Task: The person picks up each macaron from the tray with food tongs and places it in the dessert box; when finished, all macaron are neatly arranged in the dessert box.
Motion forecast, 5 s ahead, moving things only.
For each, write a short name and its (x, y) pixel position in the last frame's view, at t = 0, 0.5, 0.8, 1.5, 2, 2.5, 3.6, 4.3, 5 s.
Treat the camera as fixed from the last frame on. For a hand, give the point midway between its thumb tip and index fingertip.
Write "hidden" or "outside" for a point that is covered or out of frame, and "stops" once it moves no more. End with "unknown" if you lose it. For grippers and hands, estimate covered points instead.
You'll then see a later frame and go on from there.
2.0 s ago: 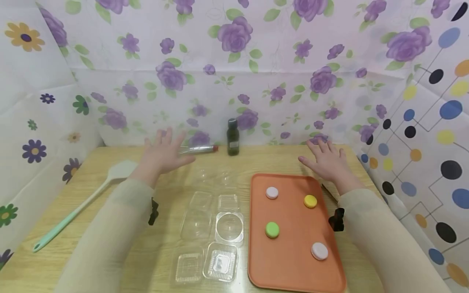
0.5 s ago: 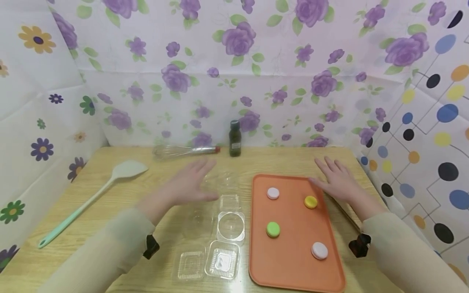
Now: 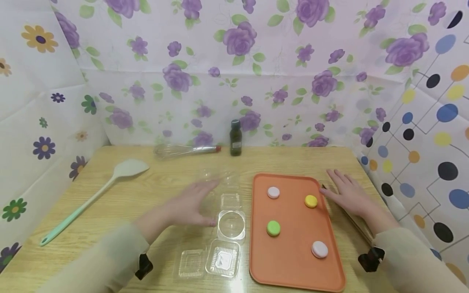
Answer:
metal food tongs: (355, 222) (355, 222) (357, 222) (355, 216) (346, 208) (352, 221) (367, 246) (324, 236) (286, 242)
pale pink macaron: (320, 249) (320, 249) (320, 249) (320, 249) (320, 249) (320, 249) (316, 248) (277, 239) (241, 252)
left hand: (217, 200) (219, 231) (220, 245) (219, 250) (220, 251) stops
right hand: (319, 178) (330, 189) (336, 196) (335, 195) (320, 197) (319, 217) (327, 247) (290, 237) (256, 249)

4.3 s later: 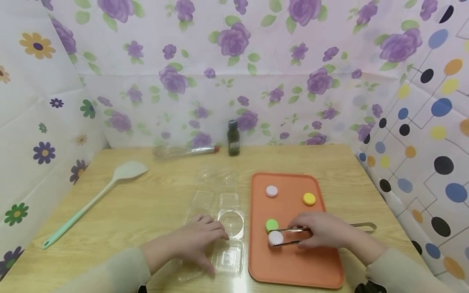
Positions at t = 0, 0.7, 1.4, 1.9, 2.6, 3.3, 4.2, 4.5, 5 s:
metal food tongs: (321, 233) (283, 240) (277, 242) (277, 243) (298, 233) (324, 221) (320, 224) (317, 220) (297, 205)
pale pink macaron: (276, 238) (239, 251) (232, 256) stops
green macaron: (272, 225) (272, 225) (272, 225) (272, 225) (272, 225) (272, 225) (272, 225) (267, 217) (250, 199)
left hand: (221, 253) (220, 253) (220, 253) (220, 252) (221, 238) (220, 202) (221, 194) stops
right hand: (287, 235) (254, 247) (247, 252) (247, 251) (263, 235) (288, 219) (285, 226) (281, 219) (264, 202)

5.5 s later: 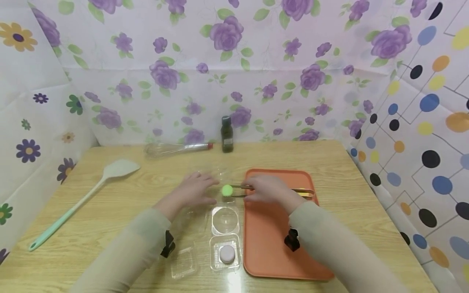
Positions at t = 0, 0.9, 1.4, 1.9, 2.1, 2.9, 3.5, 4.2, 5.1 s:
metal food tongs: (271, 192) (267, 189) (271, 189) (296, 190) (309, 192) (349, 202) (349, 205) (301, 187) (251, 187)
yellow macaron: (302, 194) (302, 194) (302, 194) (302, 194) (302, 194) (302, 194) (301, 192) (258, 179) (209, 184)
left hand: (216, 190) (216, 189) (214, 187) (197, 185) stops
right hand: (240, 192) (237, 193) (242, 190) (263, 189) (275, 189) (310, 193) (310, 196) (267, 183) (220, 186)

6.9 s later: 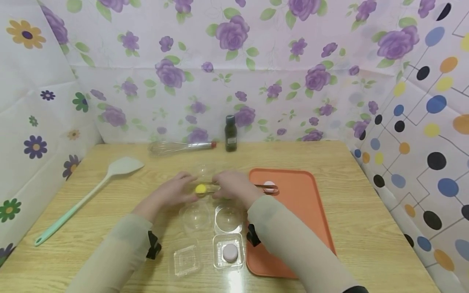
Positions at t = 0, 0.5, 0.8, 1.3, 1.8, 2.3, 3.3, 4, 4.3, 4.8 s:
metal food tongs: (240, 190) (252, 188) (270, 189) (302, 191) (311, 196) (311, 197) (314, 198) (314, 198) (314, 198) (310, 195)
clear square dessert box base: (186, 260) (186, 260) (186, 260) (186, 260) (186, 260) (186, 260) (187, 259) (190, 252) stops
left hand: (196, 186) (197, 186) (196, 186) (191, 188) (189, 194) (188, 209) (186, 253) (190, 246) (189, 244) (185, 244)
right hand: (212, 190) (224, 186) (240, 186) (268, 183) (277, 189) (278, 191) (279, 193) (279, 193) (279, 193) (274, 190)

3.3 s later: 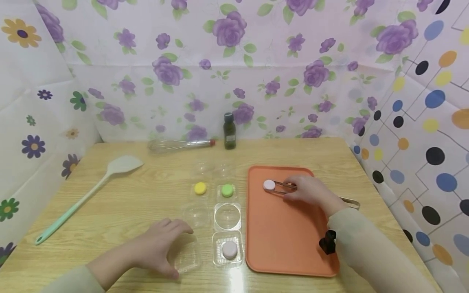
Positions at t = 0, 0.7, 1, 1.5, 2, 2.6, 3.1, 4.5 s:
metal food tongs: (313, 195) (313, 195) (312, 195) (308, 192) (283, 199) (249, 221) (238, 231) (261, 218)
pale pink macaron: (269, 185) (269, 185) (268, 185) (262, 183) (236, 196) (201, 233) (191, 244) (193, 245)
clear square dessert box base: (187, 256) (189, 249) stops
left hand: (185, 251) (189, 244) (188, 242) (184, 241) (185, 242) stops
right hand: (278, 190) (278, 190) (277, 191) (273, 187) (250, 199) (220, 228) (210, 239) (229, 219)

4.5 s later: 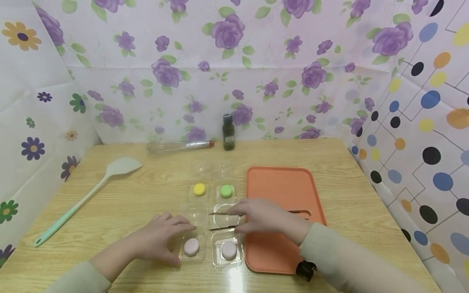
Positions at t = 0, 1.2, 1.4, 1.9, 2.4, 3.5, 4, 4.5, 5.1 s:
metal food tongs: (260, 218) (340, 201) (349, 203) (357, 208) (358, 209) (359, 213) stops
clear domed dessert box lid: (226, 216) (226, 216) (226, 216) (226, 216) (226, 216) (226, 216) (229, 215) (229, 209) (228, 203)
left hand: (187, 243) (196, 230) (195, 226) (196, 221) (200, 213) (214, 211) (217, 212) (218, 206) (217, 201)
right hand: (229, 219) (308, 188) (317, 188) (326, 186) (322, 183) (238, 209) (236, 212) (236, 205) (235, 196)

